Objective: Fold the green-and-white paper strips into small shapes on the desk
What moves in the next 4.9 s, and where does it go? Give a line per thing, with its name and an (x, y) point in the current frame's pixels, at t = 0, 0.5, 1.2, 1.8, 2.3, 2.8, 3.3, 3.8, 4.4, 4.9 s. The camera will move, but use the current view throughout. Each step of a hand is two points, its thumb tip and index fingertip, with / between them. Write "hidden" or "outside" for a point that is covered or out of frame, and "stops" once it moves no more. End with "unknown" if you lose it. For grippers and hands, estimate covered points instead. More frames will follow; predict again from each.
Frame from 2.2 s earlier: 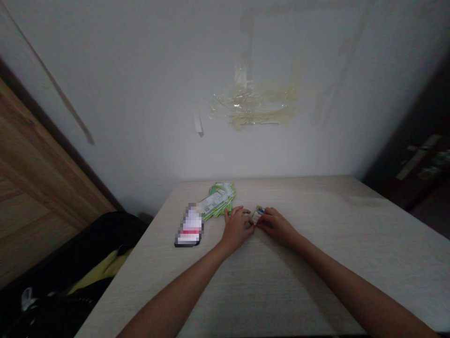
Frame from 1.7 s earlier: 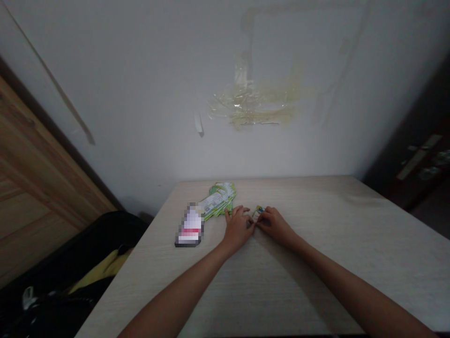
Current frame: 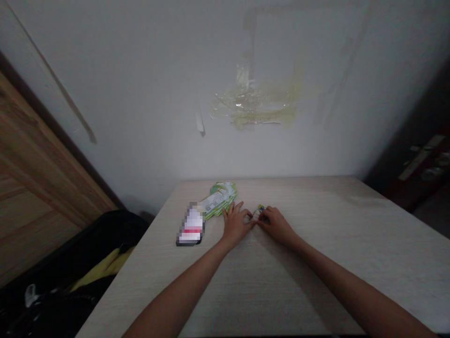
right hand: (258, 222)/(260, 221) (258, 222)/(260, 221) (260, 221)/(260, 220) (258, 221)/(259, 220) (261, 222)/(258, 221) (259, 222)/(258, 221) (260, 221)/(258, 221) (262, 221)/(258, 220) (267, 221)/(260, 218) (268, 219)/(259, 216)

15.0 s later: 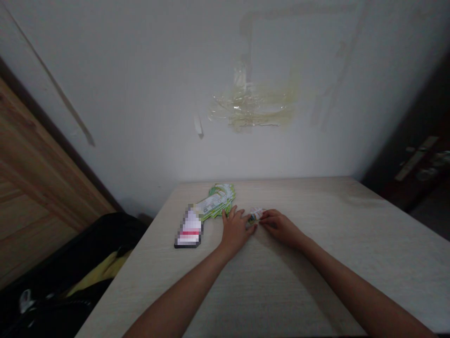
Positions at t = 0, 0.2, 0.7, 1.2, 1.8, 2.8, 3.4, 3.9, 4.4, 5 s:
left hand: (255, 225)/(253, 217) (254, 224)/(252, 216) (251, 223)/(251, 216) (250, 223)/(249, 219) (248, 225)/(247, 221) (249, 223)/(248, 222) (250, 225)/(249, 221) (247, 221)/(247, 221) (247, 220)/(247, 219) (253, 223)/(255, 215)
right hand: (264, 225)/(258, 225) (267, 221)/(260, 219) (268, 220)/(262, 216) (267, 222)/(261, 218) (268, 224)/(261, 223) (264, 225)/(261, 222) (263, 222)/(262, 223) (264, 219)/(262, 219) stops

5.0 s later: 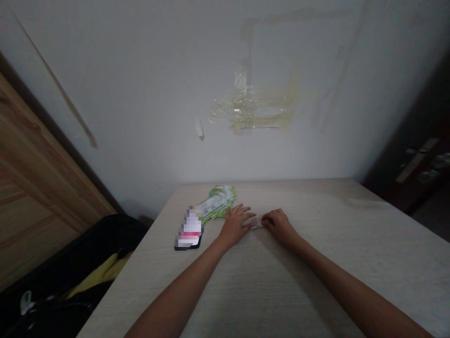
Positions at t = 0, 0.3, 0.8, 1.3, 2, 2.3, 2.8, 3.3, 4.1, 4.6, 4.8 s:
left hand: (254, 225)/(256, 217) (254, 226)/(258, 224) (256, 227)/(257, 226) (256, 227)/(257, 224) (256, 227)/(258, 226) (257, 229)/(259, 226) (257, 233)/(261, 226) (259, 232)/(256, 225) stops

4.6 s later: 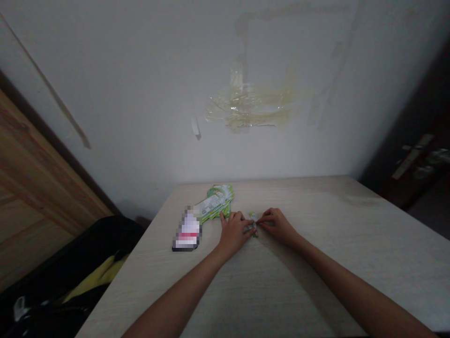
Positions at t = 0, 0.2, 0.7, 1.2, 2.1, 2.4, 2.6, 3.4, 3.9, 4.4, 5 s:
right hand: (259, 224)/(257, 224) (259, 224)/(257, 223) (259, 220)/(256, 218) (259, 217)/(255, 214) (260, 217)/(255, 212) (261, 219)/(256, 214) (259, 220)/(256, 218) stops

